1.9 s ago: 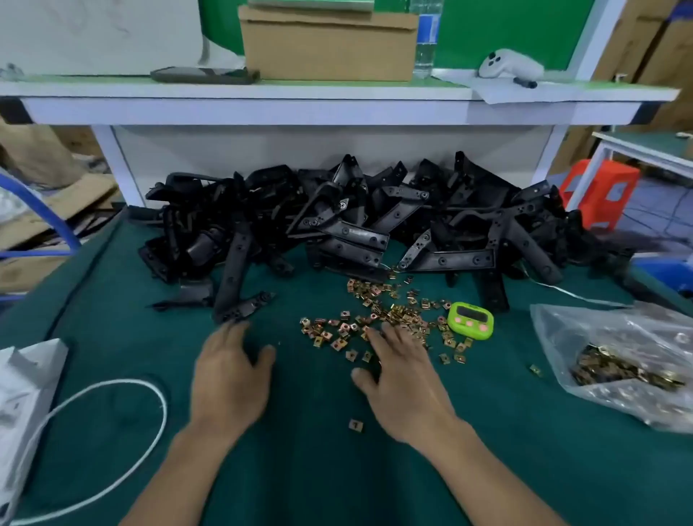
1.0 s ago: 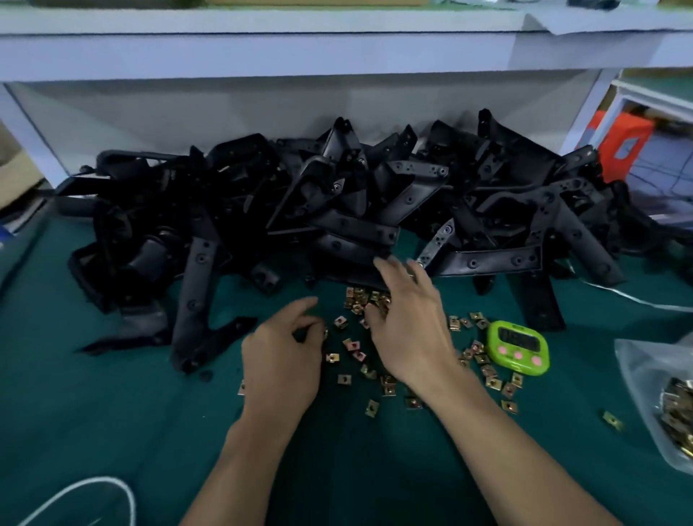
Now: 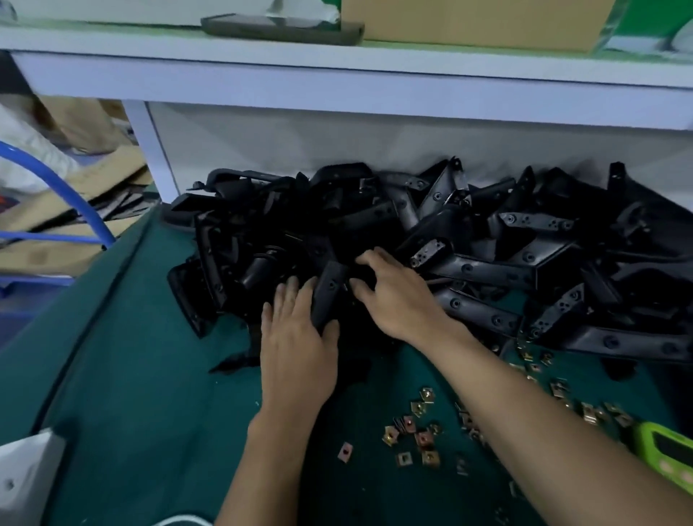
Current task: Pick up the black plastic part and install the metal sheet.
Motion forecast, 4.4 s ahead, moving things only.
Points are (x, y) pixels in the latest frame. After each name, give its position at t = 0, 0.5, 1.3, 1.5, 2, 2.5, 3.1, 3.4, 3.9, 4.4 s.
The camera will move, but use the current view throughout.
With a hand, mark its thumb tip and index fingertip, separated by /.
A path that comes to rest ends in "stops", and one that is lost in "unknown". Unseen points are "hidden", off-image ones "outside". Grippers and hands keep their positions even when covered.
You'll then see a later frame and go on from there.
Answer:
black angled plastic bracket: (328, 298) (380, 321) (520, 515) outside outside (567, 473) (586, 432) (549, 442) (549, 444) (560, 436)
left hand: (330, 316)/(308, 272) (374, 306)/(394, 310) (427, 440)/(461, 421) (514, 472)/(515, 463) (496, 483)/(478, 407) (523, 490)/(522, 448) (433, 453)/(415, 385) (432, 444)/(434, 434) (425, 424)/(439, 422) (439, 444)/(451, 420)
right hand: (352, 280)/(356, 265) (441, 399)/(438, 363) (518, 420)/(522, 411) (510, 483)/(493, 438) (514, 475)/(537, 383) (525, 452)/(519, 380) (567, 432)/(581, 435) (531, 443)/(542, 428) (525, 445)/(529, 415) (543, 438)/(547, 418)

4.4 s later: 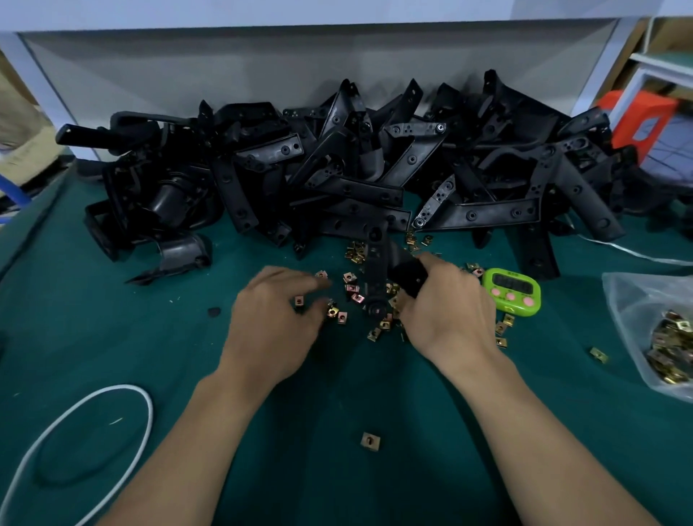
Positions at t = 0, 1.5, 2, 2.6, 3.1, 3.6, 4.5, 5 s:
black angled plastic bracket: (401, 271) (382, 285) (391, 286) (393, 286) (393, 287) (394, 288) (381, 295) (373, 296)
small brass metal clip: hidden (332, 297) (343, 294) (355, 292) (355, 294) (354, 293) (356, 298) (376, 270)
left hand: (320, 302)/(328, 282) (333, 301)/(336, 260) (352, 305)/(340, 285) (352, 297)/(355, 281) (349, 296)/(350, 280) (353, 297)/(350, 277) (350, 306)/(340, 277) (350, 298)/(344, 267)
right hand: (405, 287)/(408, 272) (382, 303)/(381, 287) (415, 301)/(396, 288) (410, 303)/(394, 287) (409, 303)/(393, 283) (412, 304)/(396, 284) (421, 306)/(401, 295) (407, 311)/(395, 302)

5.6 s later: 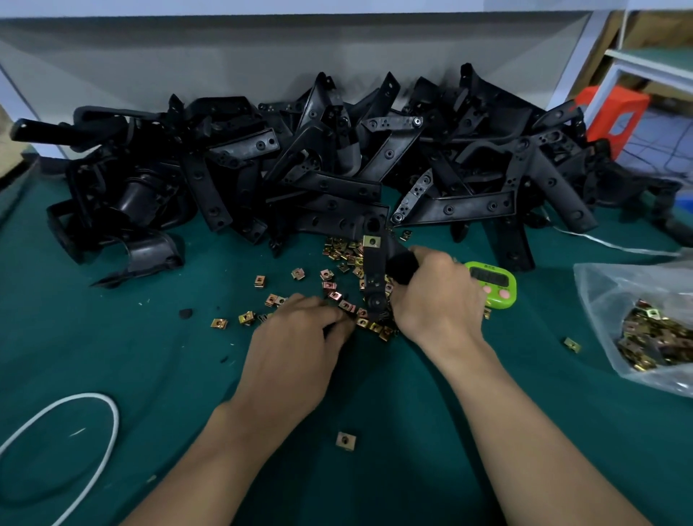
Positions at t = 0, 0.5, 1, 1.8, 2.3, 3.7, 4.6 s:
black angled plastic bracket: (394, 268) (379, 274) (374, 277) (380, 274) (382, 274) (369, 282) (366, 280)
small brass metal clip: (371, 241) (353, 258) (347, 267) (351, 264) (355, 264) (342, 283) (340, 287)
small brass metal clip: hidden (343, 308) (312, 288) (344, 299) (347, 303) (344, 320) hidden
left hand: (349, 322)/(350, 321) (337, 306)/(334, 298) (318, 295)/(324, 272) (339, 299)/(344, 300) (340, 300)/(346, 300) (340, 323)/(342, 327) (352, 327)/(355, 330)
right hand: (400, 282)/(398, 268) (392, 296)/(387, 279) (387, 298)/(378, 274) (397, 291)/(391, 280) (401, 289)/(392, 275) (406, 295)/(389, 287) (410, 289)/(389, 281)

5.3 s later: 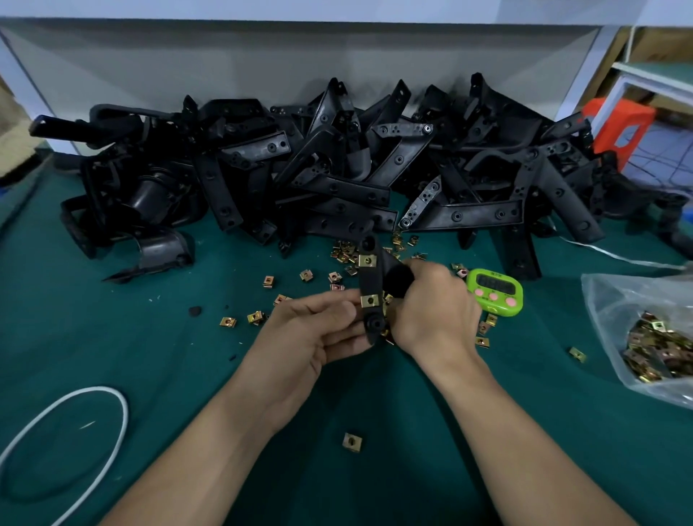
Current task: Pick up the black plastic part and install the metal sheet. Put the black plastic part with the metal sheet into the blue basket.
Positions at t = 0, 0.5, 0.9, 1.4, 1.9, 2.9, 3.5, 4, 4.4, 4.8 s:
black angled plastic bracket: (390, 279) (381, 285) (395, 272) outside outside hidden hidden hidden hidden hidden
black angled plastic bracket: (354, 213) (354, 213) (354, 213) (354, 213) (354, 213) (354, 213) (316, 217) (346, 242) (405, 259) (409, 259)
small brass metal clip: (367, 260) (356, 269) (365, 255) outside hidden hidden hidden hidden hidden hidden
left hand: (354, 308)/(368, 294) (360, 311)/(371, 322) (371, 293)/(384, 277) outside outside (304, 146)/(311, 161) (279, 249)/(272, 217) (307, 242)/(313, 234) (330, 251)/(340, 265) (347, 298)/(351, 287)
right hand: (400, 300)/(394, 278) (410, 314)/(393, 288) (418, 298)/(403, 276) outside outside (405, 200)/(405, 169) (330, 235)/(325, 211) (367, 280)/(359, 234) (402, 272)/(414, 266) (409, 273)/(420, 267)

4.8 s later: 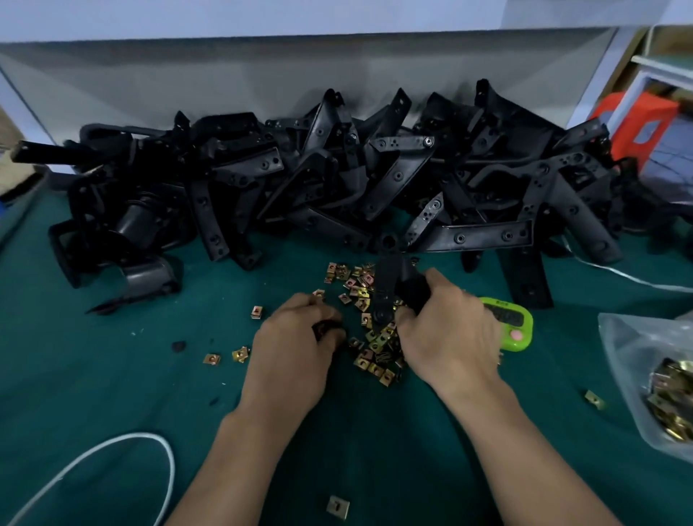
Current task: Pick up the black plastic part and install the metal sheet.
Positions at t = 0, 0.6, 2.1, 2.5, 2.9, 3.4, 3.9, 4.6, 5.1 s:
black angled plastic bracket: (407, 286) (407, 285) (403, 292) (396, 296) (392, 299) (385, 304) (380, 310) (407, 287) (405, 290)
small brass metal clip: hidden hidden (333, 294) (340, 298) (346, 290) (340, 297) (354, 304) (384, 263) (381, 265)
small brass metal clip: hidden hidden hidden hidden hidden hidden hidden (356, 366) (355, 344)
left hand: (340, 330)/(344, 318) (300, 300)/(317, 277) (327, 297)/(339, 279) (330, 298)/(338, 278) (331, 293)/(347, 289) (324, 282)/(346, 308) (342, 288)/(353, 310) (362, 351)/(354, 348) (340, 320)/(342, 297)
right hand: (406, 303)/(418, 298) (407, 309)/(419, 306) (407, 316)/(412, 307) (401, 321)/(407, 307) (404, 321)/(399, 303) (398, 329)/(395, 312) (393, 331)/(387, 309) (405, 309)/(411, 297) (403, 310)/(411, 297)

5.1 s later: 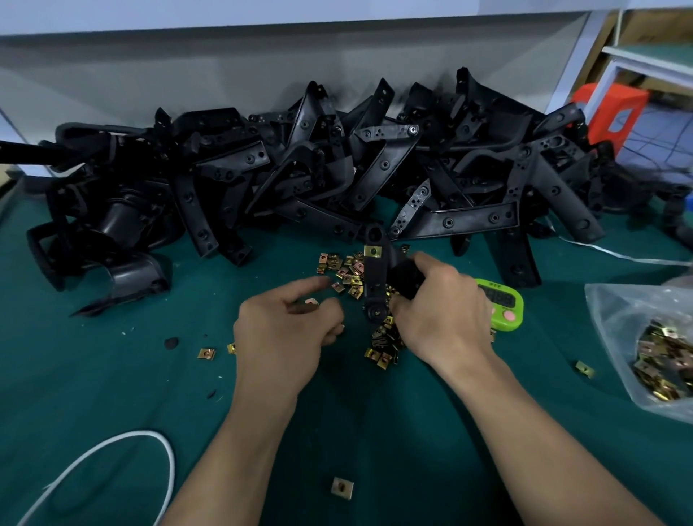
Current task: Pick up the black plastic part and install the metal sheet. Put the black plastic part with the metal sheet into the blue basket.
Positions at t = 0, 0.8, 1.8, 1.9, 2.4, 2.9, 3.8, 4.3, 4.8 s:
black angled plastic bracket: (397, 275) (392, 278) (381, 291) (381, 289) (377, 288) (387, 280) outside outside outside
small brass metal clip: (372, 252) (364, 259) (353, 290) (354, 287) (349, 292) (360, 259) outside outside hidden
small brass metal clip: (351, 329) (347, 289) (355, 326) (355, 323) (362, 312) (370, 301) outside outside hidden
left hand: (335, 306)/(336, 283) (340, 279)/(354, 280) (357, 332)/(352, 322) (356, 328)/(352, 319) (372, 329)/(374, 326) (364, 298)/(383, 307) outside outside outside
right hand: (397, 294)/(404, 281) (398, 299)/(399, 285) (396, 310)/(393, 295) (394, 308)/(391, 294) (410, 300)/(393, 287) (396, 305)/(388, 277) outside outside outside

